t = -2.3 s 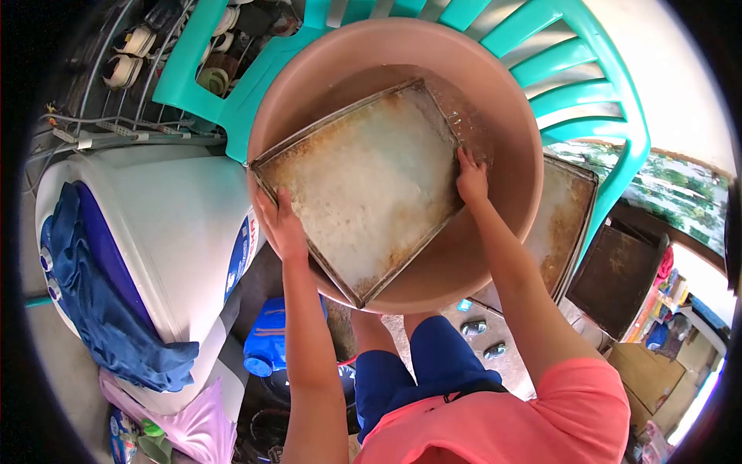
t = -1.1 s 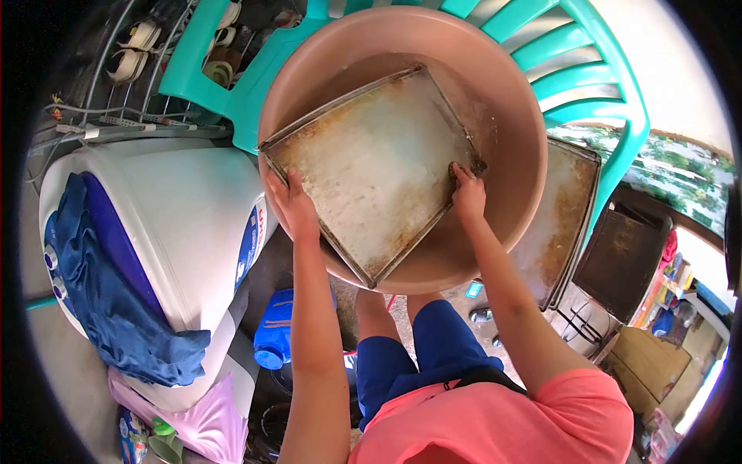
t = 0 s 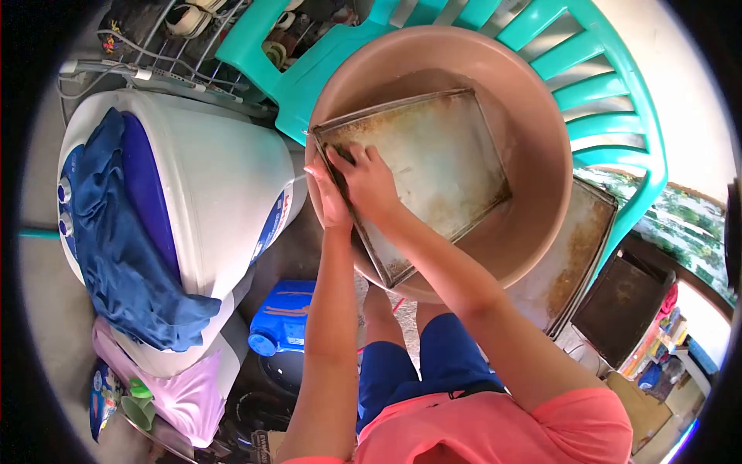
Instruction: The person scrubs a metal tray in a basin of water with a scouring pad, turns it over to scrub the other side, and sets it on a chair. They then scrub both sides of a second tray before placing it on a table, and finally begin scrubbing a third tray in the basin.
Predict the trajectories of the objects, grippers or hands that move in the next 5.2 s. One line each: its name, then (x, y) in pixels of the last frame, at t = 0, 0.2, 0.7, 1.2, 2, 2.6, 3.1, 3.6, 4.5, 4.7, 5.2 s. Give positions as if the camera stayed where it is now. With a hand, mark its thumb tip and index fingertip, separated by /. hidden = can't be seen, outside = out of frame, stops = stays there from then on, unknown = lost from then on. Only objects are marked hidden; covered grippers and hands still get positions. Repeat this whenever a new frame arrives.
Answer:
dark steel scouring pad: (343, 155) (374, 216) (361, 196) (368, 210) (389, 118) (473, 111) (419, 253) (392, 260) (408, 259) (417, 254) (407, 262)
left hand: (301, 169)/(330, 136) (296, 172)/(325, 137) (298, 169)/(327, 134) (295, 172)/(332, 138) (303, 162)/(331, 132) (317, 157)/(317, 150) (333, 152)/(314, 139) (336, 151)/(317, 139) (362, 213)/(354, 184) (362, 215)/(355, 187) (363, 208)/(353, 181)
right hand: (348, 176)/(332, 151) (375, 236)/(359, 211) (364, 214)/(351, 194) (371, 225)/(359, 209) (394, 128)/(382, 117) (475, 120)/(468, 107) (423, 272)/(407, 262) (400, 282)/(385, 274) (406, 265)/(402, 257) (419, 256)/(417, 252) (413, 264)/(408, 257)

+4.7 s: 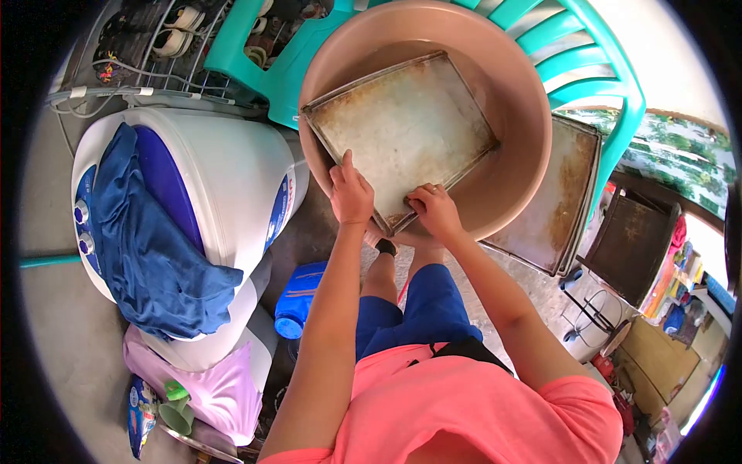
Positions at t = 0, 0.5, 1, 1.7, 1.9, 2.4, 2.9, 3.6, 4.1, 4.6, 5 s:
dark steel scouring pad: (413, 201) (406, 209) (415, 197) (397, 207) (403, 203) (403, 206) (441, 182) (404, 204) (399, 208) (405, 203) (431, 184)
right hand: (415, 202)/(413, 198) (411, 210)/(405, 205) (415, 205)/(409, 200) (401, 224)/(396, 213) (408, 223)/(403, 211) (412, 218)/(400, 211) (442, 188)/(434, 183) (401, 219)/(397, 211) (396, 228)/(392, 217) (411, 210)/(407, 205) (434, 187)/(432, 183)

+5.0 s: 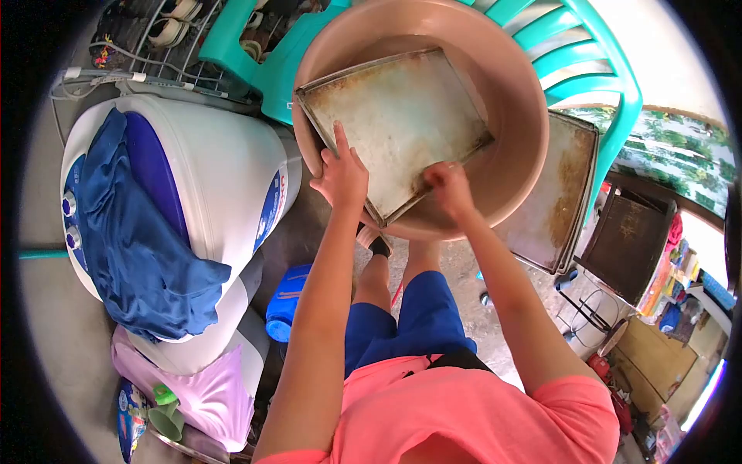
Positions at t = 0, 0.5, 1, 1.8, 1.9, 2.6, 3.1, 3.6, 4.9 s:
dark steel scouring pad: (429, 177) (411, 195) (444, 166) (409, 156) (389, 169) (440, 150) (456, 162) (483, 137) (477, 148)
right hand: (432, 180)/(430, 177) (416, 201)/(408, 197) (444, 162)/(442, 159) (409, 156)/(408, 152) (392, 172)/(388, 168) (442, 150)/(440, 147) (459, 163)/(455, 159) (482, 137)/(480, 135) (476, 146)/(476, 145)

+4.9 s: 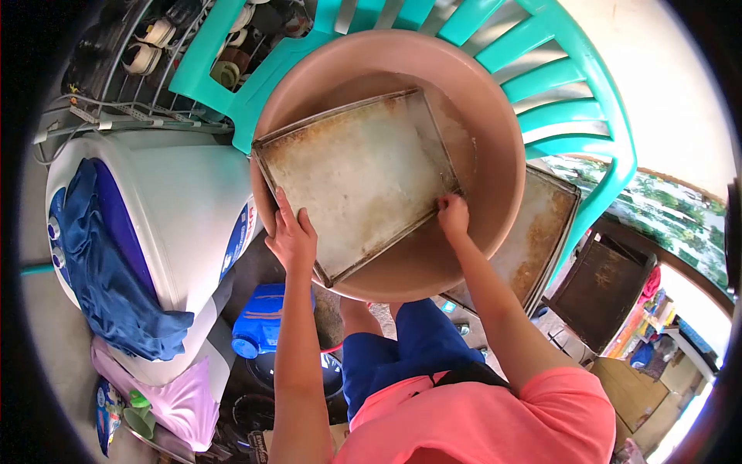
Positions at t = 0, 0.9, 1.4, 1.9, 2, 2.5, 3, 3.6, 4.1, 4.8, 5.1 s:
dark steel scouring pad: (444, 203) (442, 161) (438, 143) (428, 130) (402, 118) (371, 121) (369, 121) (445, 180) (446, 185) (429, 186) (446, 169)
left hand: (303, 210)/(276, 190) (301, 211)/(273, 192) (301, 210)/(273, 192) (301, 211)/(272, 192) (301, 212)/(273, 193) (301, 212)/(272, 192) (302, 211)/(273, 193) (301, 213)/(272, 193) (301, 211)/(271, 192) (304, 212)/(268, 196) (301, 207)/(241, 203)
right hand: (444, 202)/(444, 199) (440, 158)/(440, 155) (435, 141)/(433, 140) (428, 127)/(428, 126) (404, 118)/(403, 115) (373, 123)/(368, 118) (370, 125)/(366, 121) (443, 181)/(443, 173) (447, 190)/(446, 175) (432, 184)/(430, 173) (452, 163)/(447, 152)

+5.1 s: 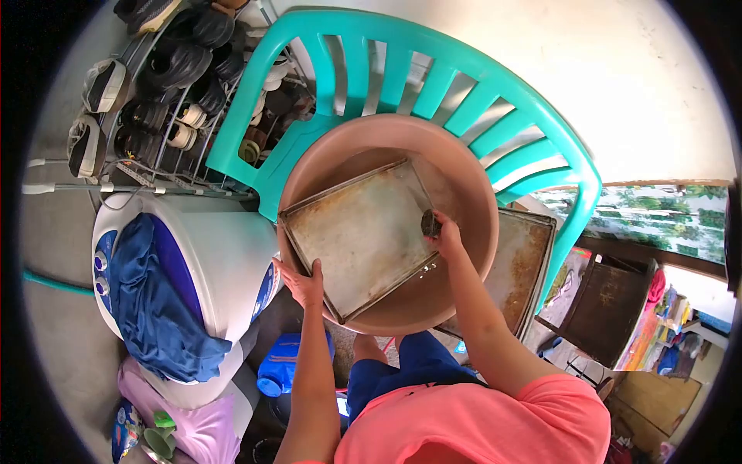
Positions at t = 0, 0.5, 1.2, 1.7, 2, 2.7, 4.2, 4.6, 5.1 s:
stained metal baking tray: (362, 235) (363, 236) (360, 238) (357, 248) (360, 252) (352, 270) (581, 374) (615, 363) (638, 359)
round pinkish-brown plastic basin: (388, 224) (388, 225) (384, 229) (385, 238) (389, 242) (389, 265) (578, 370) (606, 370) (629, 364)
dark steel scouring pad: (430, 224) (465, 204) (478, 197) (482, 207) (493, 214) (521, 267) (617, 405) (621, 418) (636, 410)
left hand: (318, 261)/(273, 259) (310, 251)/(268, 258) (297, 247)/(273, 253) (291, 253)/(270, 261) (290, 255)/(269, 262) (256, 258)/(230, 253) (611, 353)/(600, 331) (651, 338)/(650, 313) (671, 338)/(670, 318)
right hand: (434, 218)/(430, 210) (462, 208)/(470, 199) (474, 204)/(478, 194) (479, 211)/(483, 201) (489, 219)/(495, 210) (517, 272)/(522, 262) (618, 405)/(619, 400) (623, 417)/(621, 414) (638, 408)/(635, 407)

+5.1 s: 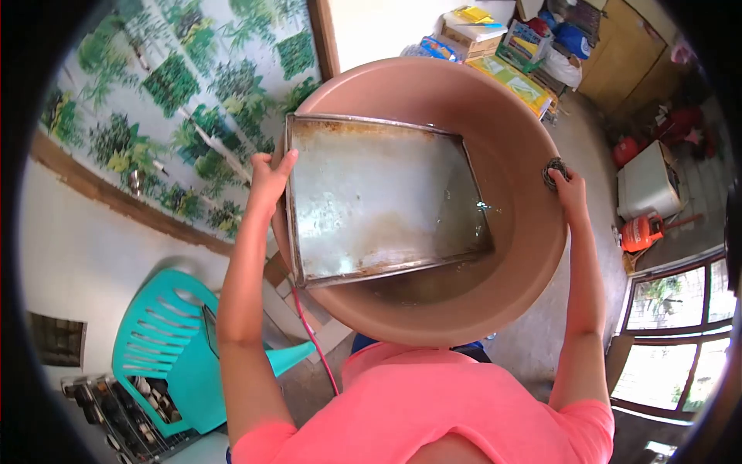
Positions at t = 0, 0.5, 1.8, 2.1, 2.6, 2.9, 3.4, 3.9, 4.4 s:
stained metal baking tray: (385, 200) (449, 157) (488, 122) (480, 122) (480, 114) stops
round pinkish-brown plastic basin: (420, 202) (479, 153) (500, 123) (492, 118) (490, 114) stops
dark steel scouring pad: (555, 174) (569, 118) (558, 97) (547, 87) (525, 78) (498, 101) hidden hidden hidden
left hand: (296, 151)/(271, 158) (389, 108)/(354, 119) (455, 90)/(427, 97) (443, 94)/(416, 102) (448, 89)/(413, 91) (467, 113)/(451, 91) (413, 215)/(375, 212) (318, 361)/(304, 359) (283, 414)/(281, 414)
right hand: (552, 170)/(551, 172) (567, 117)/(566, 119) (555, 96)/(556, 98) (544, 85)/(546, 89) (524, 79)/(525, 73) (497, 103)/(496, 94) (493, 104)/(480, 83) (370, 289)/(349, 269) (289, 350)/(274, 337)

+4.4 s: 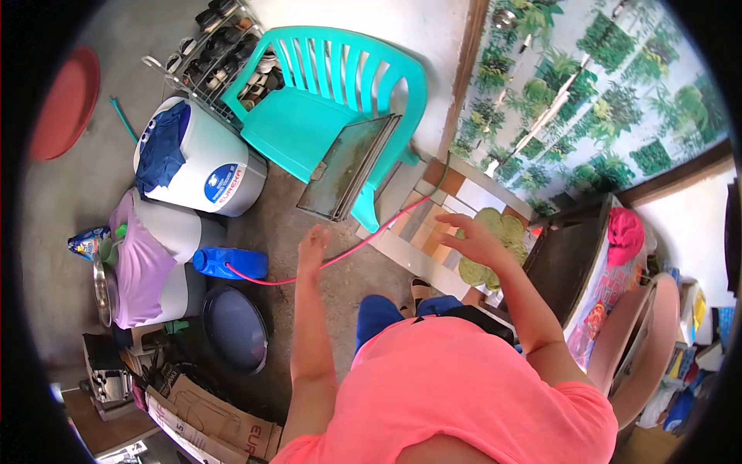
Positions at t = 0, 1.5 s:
left hand: (326, 232)/(320, 227) (308, 174)/(309, 186)
right hand: (439, 241)/(440, 219) (348, 185)/(366, 190)

